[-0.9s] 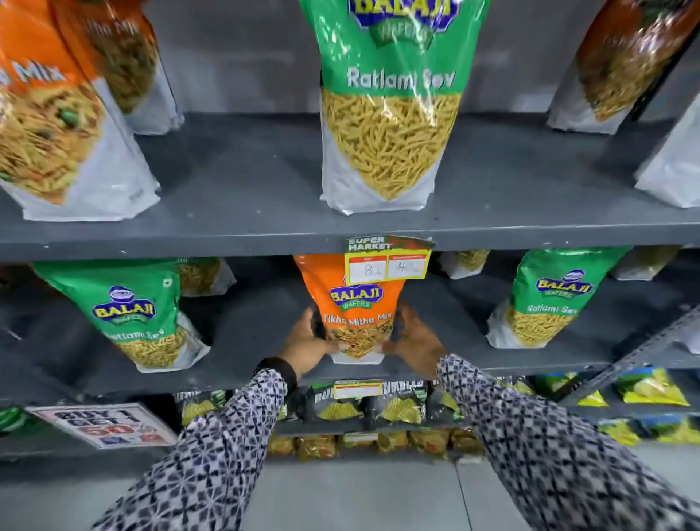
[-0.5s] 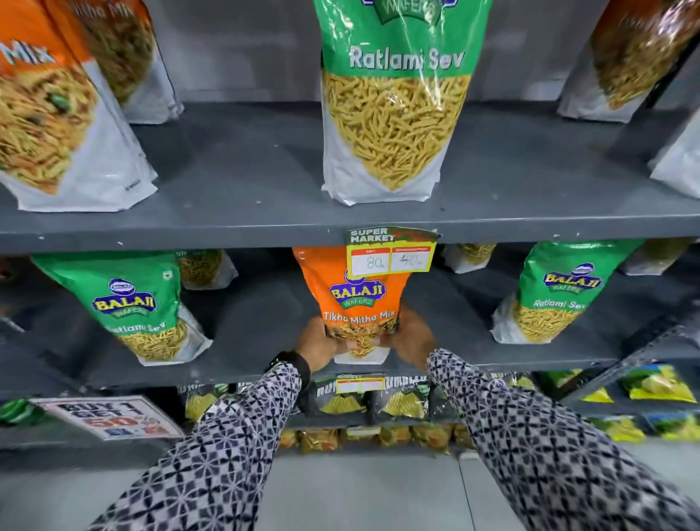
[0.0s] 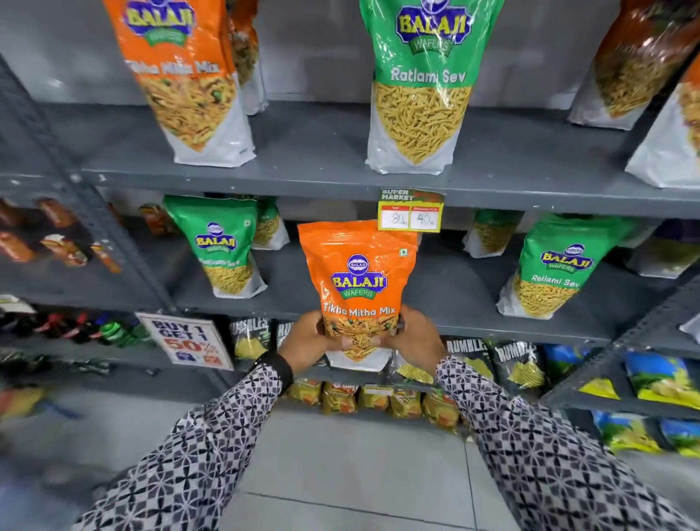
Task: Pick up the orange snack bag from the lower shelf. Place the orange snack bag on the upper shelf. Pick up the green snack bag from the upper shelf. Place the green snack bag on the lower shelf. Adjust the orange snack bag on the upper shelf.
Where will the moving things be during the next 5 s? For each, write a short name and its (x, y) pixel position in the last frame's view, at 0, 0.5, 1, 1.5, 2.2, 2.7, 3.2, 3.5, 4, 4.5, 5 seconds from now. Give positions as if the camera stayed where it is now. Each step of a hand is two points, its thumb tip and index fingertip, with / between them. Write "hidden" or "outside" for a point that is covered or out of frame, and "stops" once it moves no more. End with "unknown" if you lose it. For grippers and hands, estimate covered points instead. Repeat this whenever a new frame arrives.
orange Tikha Mitha Mix snack bag: (358, 293) (321, 167) (276, 59) (276, 58) (276, 58) (276, 58) (276, 58) (276, 58) (276, 58) (276, 58) (330, 57)
green Ratlami Sev snack bag: (424, 64) (424, 64) (424, 64) (424, 64) (428, 51) (424, 186) (396, 271) (390, 267) stops
left hand: (351, 344)/(344, 326) (309, 249)/(300, 223) (284, 124)/(268, 101) (262, 97)/(231, 73) (409, 110)/(396, 65) (392, 245)/(375, 197) (379, 304)/(372, 276) (375, 295)/(368, 271) (360, 271)/(345, 244) (266, 155)/(236, 112) (326, 156)/(302, 118)
right hand: (368, 342)/(380, 315) (343, 247)/(373, 207) (313, 118)/(324, 92) (347, 117)/(365, 73) (434, 123)/(458, 89) (420, 252)/(451, 221) (397, 308)/(414, 282) (399, 296)/(412, 273) (412, 280)/(424, 264) (320, 159)/(341, 106) (347, 157)/(371, 107)

